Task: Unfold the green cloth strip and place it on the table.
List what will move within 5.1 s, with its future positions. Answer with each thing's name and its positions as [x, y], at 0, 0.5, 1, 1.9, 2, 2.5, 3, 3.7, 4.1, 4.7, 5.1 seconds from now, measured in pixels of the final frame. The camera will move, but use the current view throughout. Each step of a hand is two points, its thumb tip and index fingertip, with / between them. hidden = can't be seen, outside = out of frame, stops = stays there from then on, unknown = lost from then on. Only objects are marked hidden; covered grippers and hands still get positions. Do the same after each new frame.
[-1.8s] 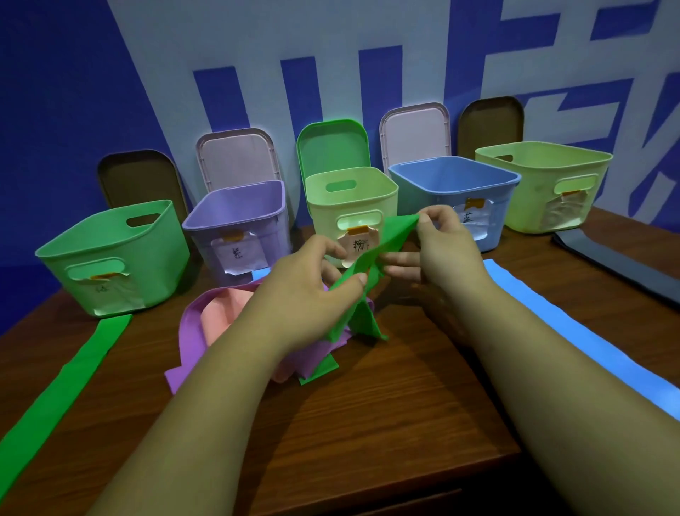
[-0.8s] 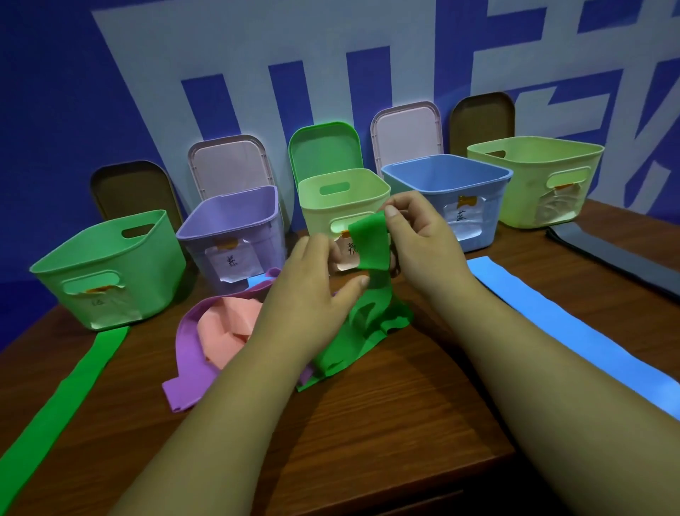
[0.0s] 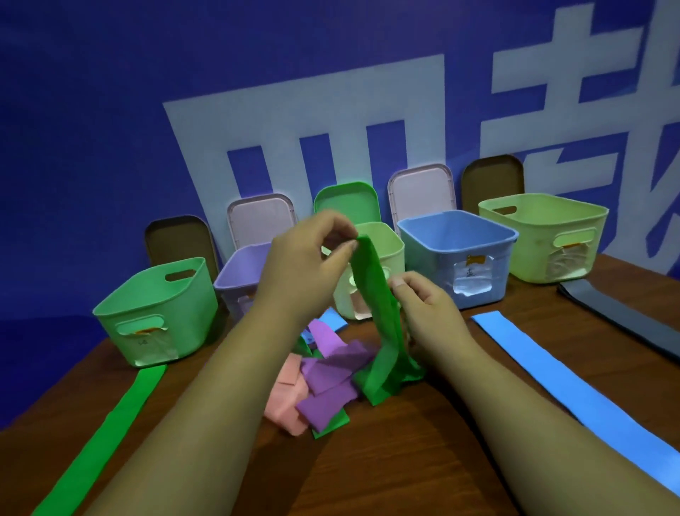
green cloth strip: [385, 319] [359, 261] [323, 247] [228, 366] [197, 377] [146, 414] [142, 429] [148, 439] [147, 442] [147, 441] [105, 455]
left hand: [351, 245]/[352, 238] [326, 142]/[332, 137] [252, 147]/[275, 139] [50, 466]/[80, 438] [8, 504]/[44, 469] outside outside outside outside outside outside
right hand: [395, 279]/[383, 292] [388, 275]/[356, 309] [372, 313]/[373, 321] [280, 309]/[293, 317] [244, 313]/[260, 318] [155, 336]/[152, 332] [138, 352]/[141, 345] [153, 355]/[154, 352] [151, 360]/[154, 357] [157, 359]/[158, 354] [145, 371]/[158, 352]

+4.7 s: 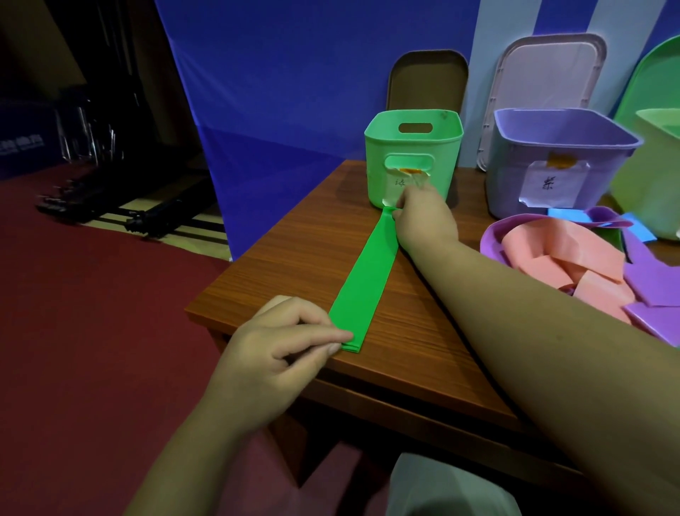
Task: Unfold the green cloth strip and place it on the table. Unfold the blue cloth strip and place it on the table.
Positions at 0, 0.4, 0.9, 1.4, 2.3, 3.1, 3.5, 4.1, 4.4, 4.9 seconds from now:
green cloth strip: [368, 277] [368, 272] [357, 268] stops
blue cloth strip: [590, 219] [590, 219] [590, 219] [590, 219] [590, 219] [590, 219] [657, 229] outside outside outside
purple cloth strips: [653, 287] [653, 287] [653, 287] [647, 302] outside [663, 311] outside outside outside outside
left hand: [333, 338]/[346, 328] [342, 343]/[353, 333] [668, 309]/outside outside outside [676, 247]/[666, 207] [668, 231]/[660, 219] outside outside outside
right hand: [404, 206]/[404, 202] [407, 213]/[415, 199] outside outside outside outside outside outside outside outside

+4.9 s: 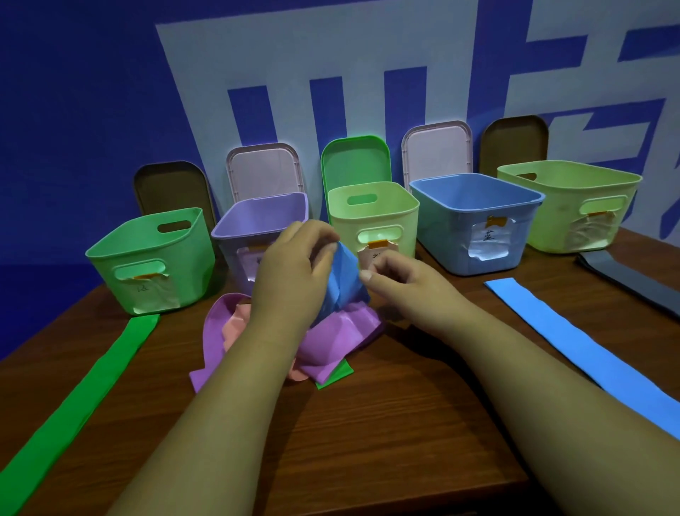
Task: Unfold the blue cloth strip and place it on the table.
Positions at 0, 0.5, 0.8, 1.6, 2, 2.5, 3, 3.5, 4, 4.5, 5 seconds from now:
blue cloth strip: [342, 279] [341, 283] [340, 282] [343, 263] [335, 291] [354, 284] [341, 190] [362, 188] [396, 205] [538, 307] [569, 355]
left hand: [328, 244]/[333, 239] [329, 240]/[330, 235] [335, 240]/[337, 236] [291, 227]/[287, 233] [295, 255]/[288, 243] [343, 260]/[348, 259] [325, 76]/[333, 83] [333, 15]/[333, 29] [341, 58]/[346, 68] [482, 203]/[479, 208] [506, 264]/[505, 274]
right hand: [361, 272]/[373, 283] [363, 302]/[350, 281] [357, 294]/[367, 300] [385, 251]/[384, 276] [368, 272]/[372, 286] [364, 273]/[367, 282] [367, 265]/[368, 254] [376, 253]/[368, 269] [437, 270]/[448, 305] [628, 362]/[667, 388] outside

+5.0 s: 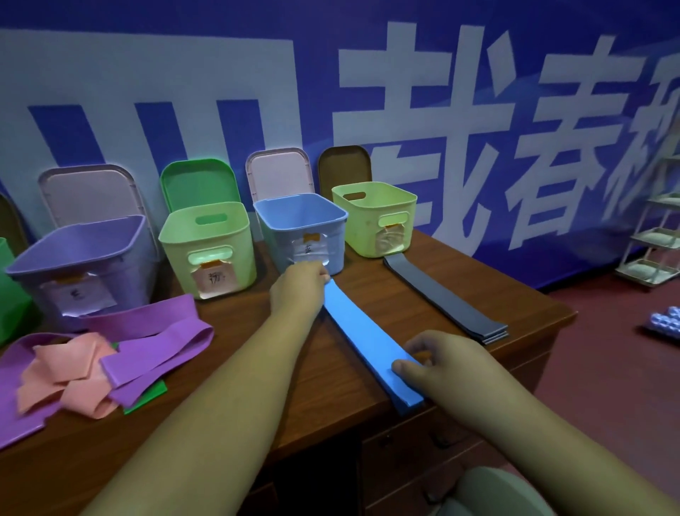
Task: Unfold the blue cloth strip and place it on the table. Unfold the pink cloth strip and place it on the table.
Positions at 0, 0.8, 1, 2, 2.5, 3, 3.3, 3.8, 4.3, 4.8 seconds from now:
pink cloth strip: [69, 368] [69, 368] [69, 368] [69, 368] [69, 368] [69, 368] [105, 390] [92, 383] [105, 388] [103, 395]
purple cloth strips: [157, 346] [157, 346] [157, 346] [157, 346] [157, 346] [155, 334] [134, 322] [87, 313] [102, 323] [89, 354]
bunch of pink cloth strips: hidden hidden hidden hidden hidden hidden hidden [53, 383] outside outside
left hand: [322, 271]/[324, 280] [322, 271]/[326, 276] [324, 270]/[325, 274] [319, 265]/[318, 266] [178, 301]/[189, 303] [162, 364]/[170, 314] [113, 309]/[121, 290] [47, 291]/[45, 284] [114, 318]/[104, 308] [96, 308]/[107, 295]
right hand: [393, 356]/[402, 343] [390, 357]/[392, 342] [393, 357]/[393, 342] [408, 345]/[412, 343] [268, 326]/[278, 338] [185, 334]/[187, 327] [165, 306]/[180, 314] [173, 340]/[176, 325] [181, 329]/[180, 299] [182, 326]/[168, 317]

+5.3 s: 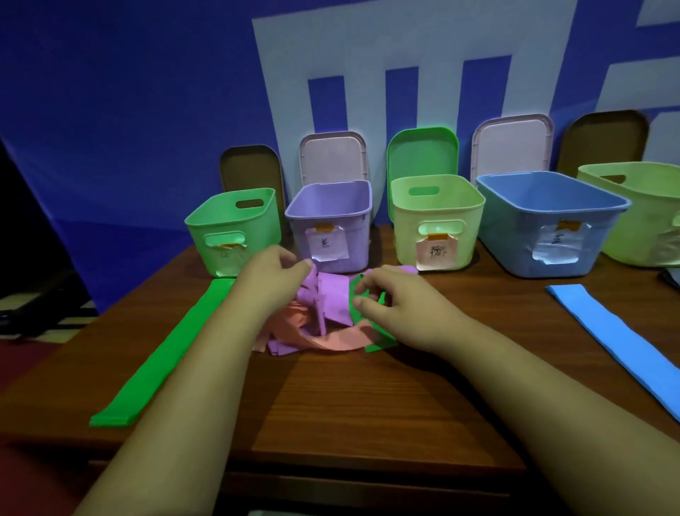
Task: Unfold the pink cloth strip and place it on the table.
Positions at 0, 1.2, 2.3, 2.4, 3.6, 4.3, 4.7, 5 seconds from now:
pink cloth strip: [335, 338] [466, 277] [411, 280] [406, 282] [410, 297] [411, 301] stops
purple cloth strips: [327, 296] [336, 291] [306, 282] stops
bunch of pink cloth strips: [282, 322] [323, 342] [354, 369] stops
left hand: [308, 261]/[296, 261] [316, 248]/[307, 241] [393, 248]/[384, 262] [394, 246]/[387, 258] [399, 276]/[410, 262] [401, 272]/[412, 266] [399, 278]/[407, 269] [400, 278]/[406, 269]
right hand: [356, 302]/[359, 297] [483, 228]/[468, 235] [418, 271]/[421, 266] [420, 264]/[425, 279] [407, 278]/[405, 299] stops

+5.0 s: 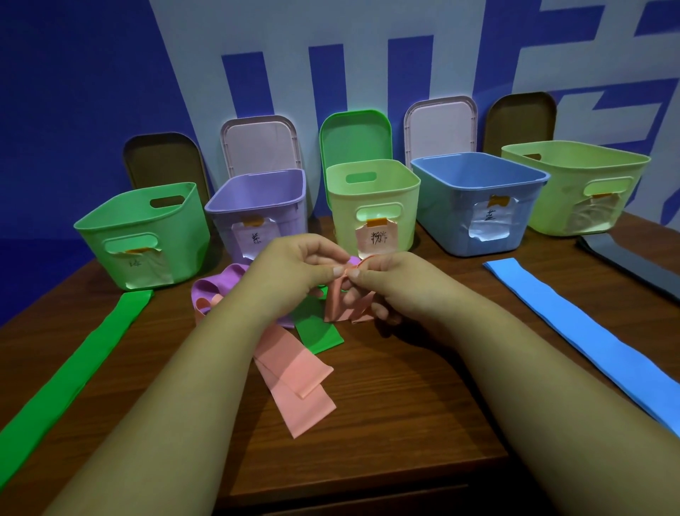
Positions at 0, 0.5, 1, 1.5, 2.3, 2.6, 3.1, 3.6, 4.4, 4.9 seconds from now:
pink cloth strip: [344, 296] [340, 277] [343, 263] [344, 260] [372, 259] [367, 279] [362, 288] [360, 257] [359, 179] [332, 179]
left hand: [340, 269]/[345, 258] [292, 229]/[296, 218] [334, 242]/[329, 213] [308, 235]/[314, 193] [314, 213]/[323, 194] [364, 262]/[378, 245] [360, 268]/[357, 249] [353, 186]/[359, 180] [315, 27]/[319, 25] [274, 32]/[277, 28]
right hand: [351, 268]/[348, 290] [369, 273]/[366, 293] [350, 258]/[359, 273] [376, 263]/[384, 246] [410, 240]/[403, 237] [401, 230]/[394, 223] [397, 225]/[392, 221] [388, 227]/[393, 214] [379, 266]/[350, 223] [368, 254]/[362, 258]

